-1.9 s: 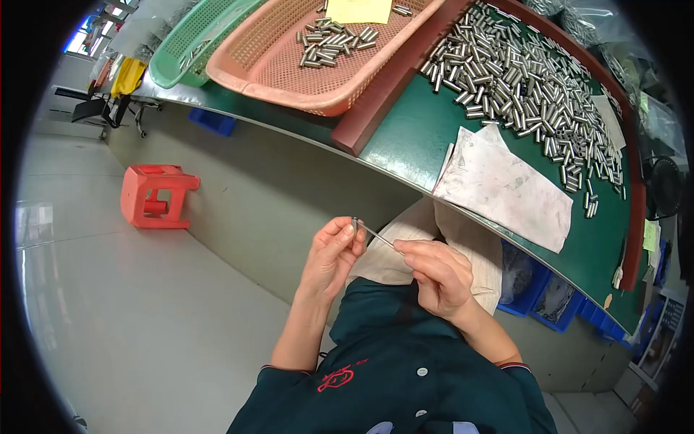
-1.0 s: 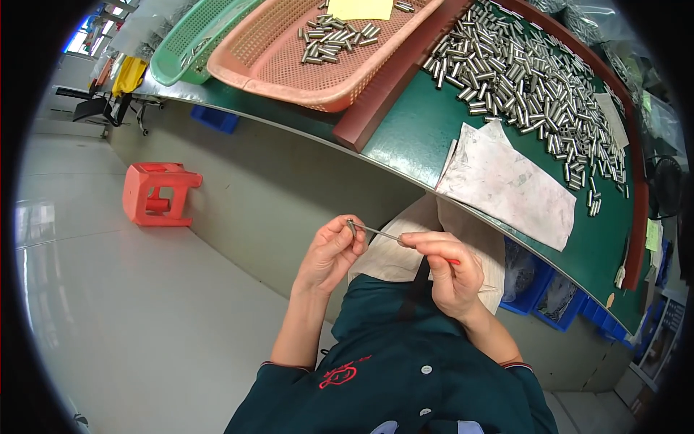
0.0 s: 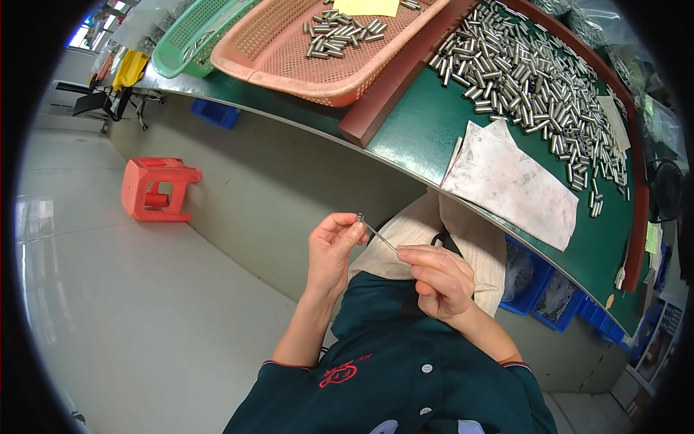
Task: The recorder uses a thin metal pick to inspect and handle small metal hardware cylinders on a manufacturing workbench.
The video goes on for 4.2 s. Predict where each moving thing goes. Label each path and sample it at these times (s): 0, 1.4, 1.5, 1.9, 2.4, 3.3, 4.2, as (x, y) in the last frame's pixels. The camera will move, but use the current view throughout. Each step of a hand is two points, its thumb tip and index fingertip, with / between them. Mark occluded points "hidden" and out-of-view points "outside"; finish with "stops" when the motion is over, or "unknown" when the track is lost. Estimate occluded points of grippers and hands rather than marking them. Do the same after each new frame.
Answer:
right hand: (411, 291)/(417, 268) (406, 279)/(409, 270) (406, 277)/(407, 269) (399, 272)/(403, 266) (411, 288)/(415, 270) (437, 290)/(432, 271) (421, 272)/(418, 262)

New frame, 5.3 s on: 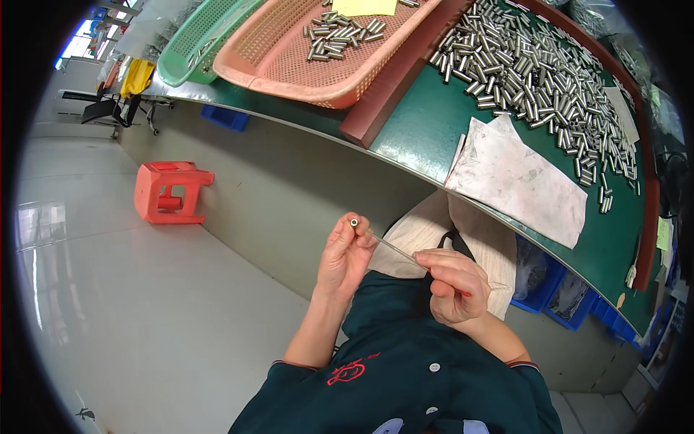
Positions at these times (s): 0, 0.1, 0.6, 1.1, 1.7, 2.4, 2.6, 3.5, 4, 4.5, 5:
thin metal pick with red handle: (419, 263) (418, 262) (567, 213) (578, 220) (578, 219) (569, 214) (569, 210) (570, 210) (571, 210) (572, 209) (492, 256)
small metal cylinder: (354, 224) (355, 224) (399, 193) (503, 172) (484, 184) (364, 211) (364, 215) (373, 217) (373, 214) (368, 217) (373, 221)
left hand: (346, 222)/(353, 220) (346, 223)/(354, 221) (390, 197)/(389, 179) (491, 167)/(503, 163) (477, 186)/(478, 182) (349, 201)/(362, 211) (352, 206)/(363, 218) (361, 207)/(370, 220) (360, 208)/(368, 218) (350, 209)/(365, 221) (357, 211)/(366, 225)
right hand: (430, 292)/(435, 266) (428, 290)/(433, 265) (599, 250)/(591, 233) (596, 240)/(591, 230) (590, 235)/(590, 229) (597, 244)/(592, 230) (601, 244)/(593, 227) unknown

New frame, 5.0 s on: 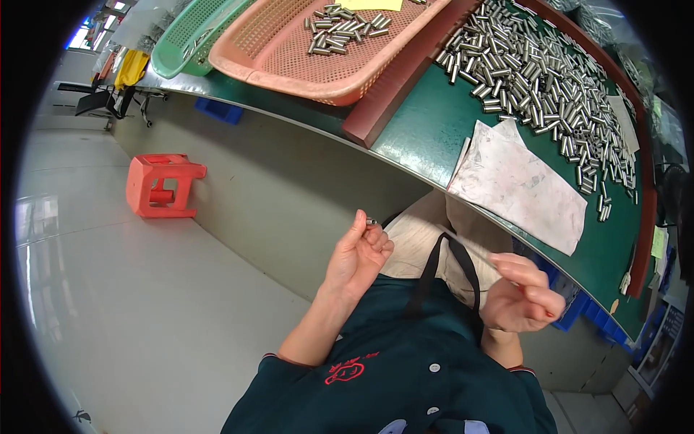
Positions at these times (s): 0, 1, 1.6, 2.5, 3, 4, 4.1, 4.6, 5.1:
thin metal pick with red handle: (493, 264) (427, 265) (568, 250) (580, 242) (580, 244) (493, 267) (452, 265) (428, 262) (439, 266)
small metal cylinder: (371, 222) (377, 233) (394, 229) hidden hidden hidden hidden hidden hidden
small metal cylinder: hidden hidden hidden hidden hidden (392, 219) (380, 227) (380, 233) (380, 236)
left hand: (354, 212)/(364, 226) (374, 222)/(372, 244) (388, 226)/(397, 212) (327, 70)/(334, 48) (534, 141)/(537, 137) (381, 218)/(387, 214) (371, 229)/(381, 222) (371, 233)/(376, 230) (368, 238)/(379, 233)
right hand: (536, 321)/(530, 287) (448, 306)/(450, 279) (599, 307)/(597, 276) (606, 266)/(597, 253) (600, 262)/(592, 252) (526, 320)/(521, 285) (476, 311)/(472, 281) (446, 300)/(445, 276) (451, 291)/(454, 276)

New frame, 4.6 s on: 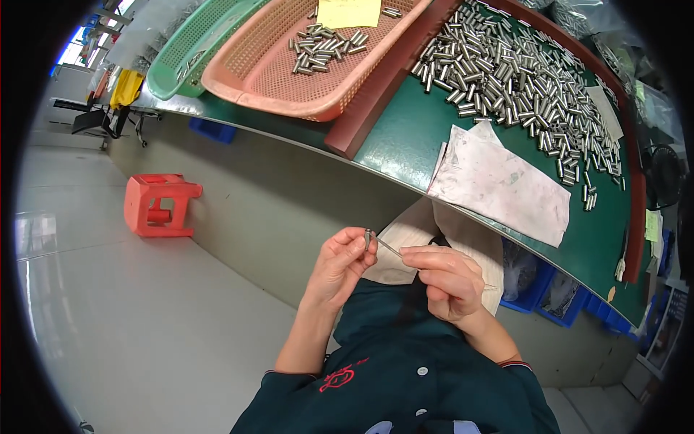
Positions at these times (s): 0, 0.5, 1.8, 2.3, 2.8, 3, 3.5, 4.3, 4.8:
thin metal pick with red handle: (410, 260) (422, 265) (402, 267) (396, 270) (392, 277) (393, 269) (395, 267) (397, 272) (396, 277)
small metal cylinder: (368, 239) (367, 241) (355, 229) (353, 230) (336, 223) (347, 226) (350, 228) (356, 230) (348, 227)
left hand: (359, 240)/(364, 236) (356, 244)/(366, 239) (353, 238)/(353, 230) (355, 238)/(349, 230) (337, 229)/(332, 222) (347, 234)/(344, 226) (347, 237)/(344, 229) (352, 238)/(348, 229) (343, 234)/(340, 227)
right hand: (429, 295)/(428, 273) (435, 287)/(437, 273) (414, 283)/(415, 279) (395, 294)/(407, 273) (405, 295)/(402, 293) (404, 286)/(402, 282) (406, 281)/(407, 282) (401, 295)/(404, 286) (403, 301)/(402, 296)

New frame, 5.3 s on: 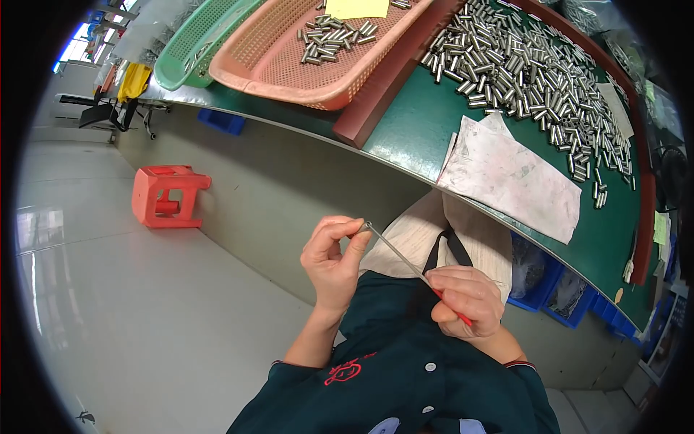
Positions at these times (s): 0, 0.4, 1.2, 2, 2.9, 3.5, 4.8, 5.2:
thin metal pick with red handle: (424, 279) (424, 271) (418, 269) (573, 197) (568, 201) (561, 199) (409, 248) (402, 248)
small metal cylinder: (367, 226) (357, 225) (365, 231) (481, 180) (403, 195) (363, 203) (361, 222) (360, 223)
left hand: (363, 234)/(357, 225) (351, 230)/(359, 223) (359, 234)/(368, 230) (475, 185)/(483, 168) (470, 186)/(472, 175) (346, 189)/(365, 202) (344, 215)/(360, 220) (345, 218)/(359, 222)
right hand: (421, 306)/(436, 292) (433, 298)/(446, 284) (418, 297)/(434, 279) (595, 230)/(594, 217) (583, 221)/(583, 212) (585, 225)/(584, 212) (429, 270)/(433, 263) (415, 263)/(419, 263)

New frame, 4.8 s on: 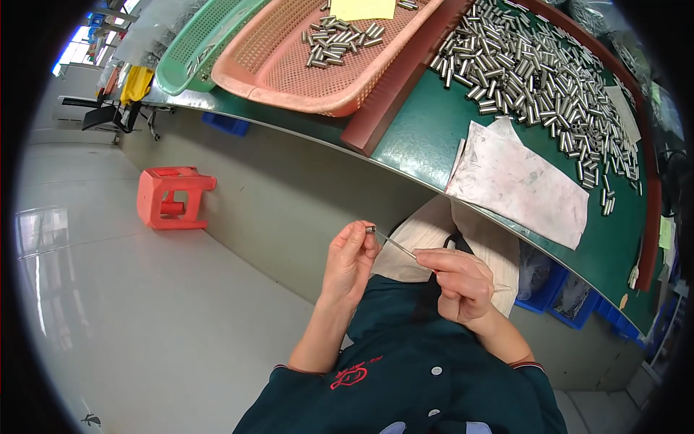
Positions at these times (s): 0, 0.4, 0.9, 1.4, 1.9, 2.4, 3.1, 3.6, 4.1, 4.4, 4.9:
thin metal pick with red handle: (419, 258) (412, 258) (399, 279) (397, 269) (393, 268) (390, 267) (397, 262) (393, 259) (385, 263) (407, 246) (403, 255)
small metal cylinder: (370, 229) (369, 230) (349, 230) (336, 235) (344, 236) (350, 235) (350, 239) stops
left hand: (353, 222)/(368, 227) (353, 224)/(367, 229) (335, 232)/(342, 230) (318, 232)/(333, 234) (327, 229)/(343, 240) (337, 227)/(352, 239) (341, 230)/(349, 247) (338, 230)/(347, 247) (340, 231)/(350, 247) (340, 234)/(347, 254) (340, 233)/(351, 254)
right hand: (439, 281)/(443, 274) (425, 274)/(429, 274) (404, 298)/(410, 299) (413, 283)/(413, 283) unknown

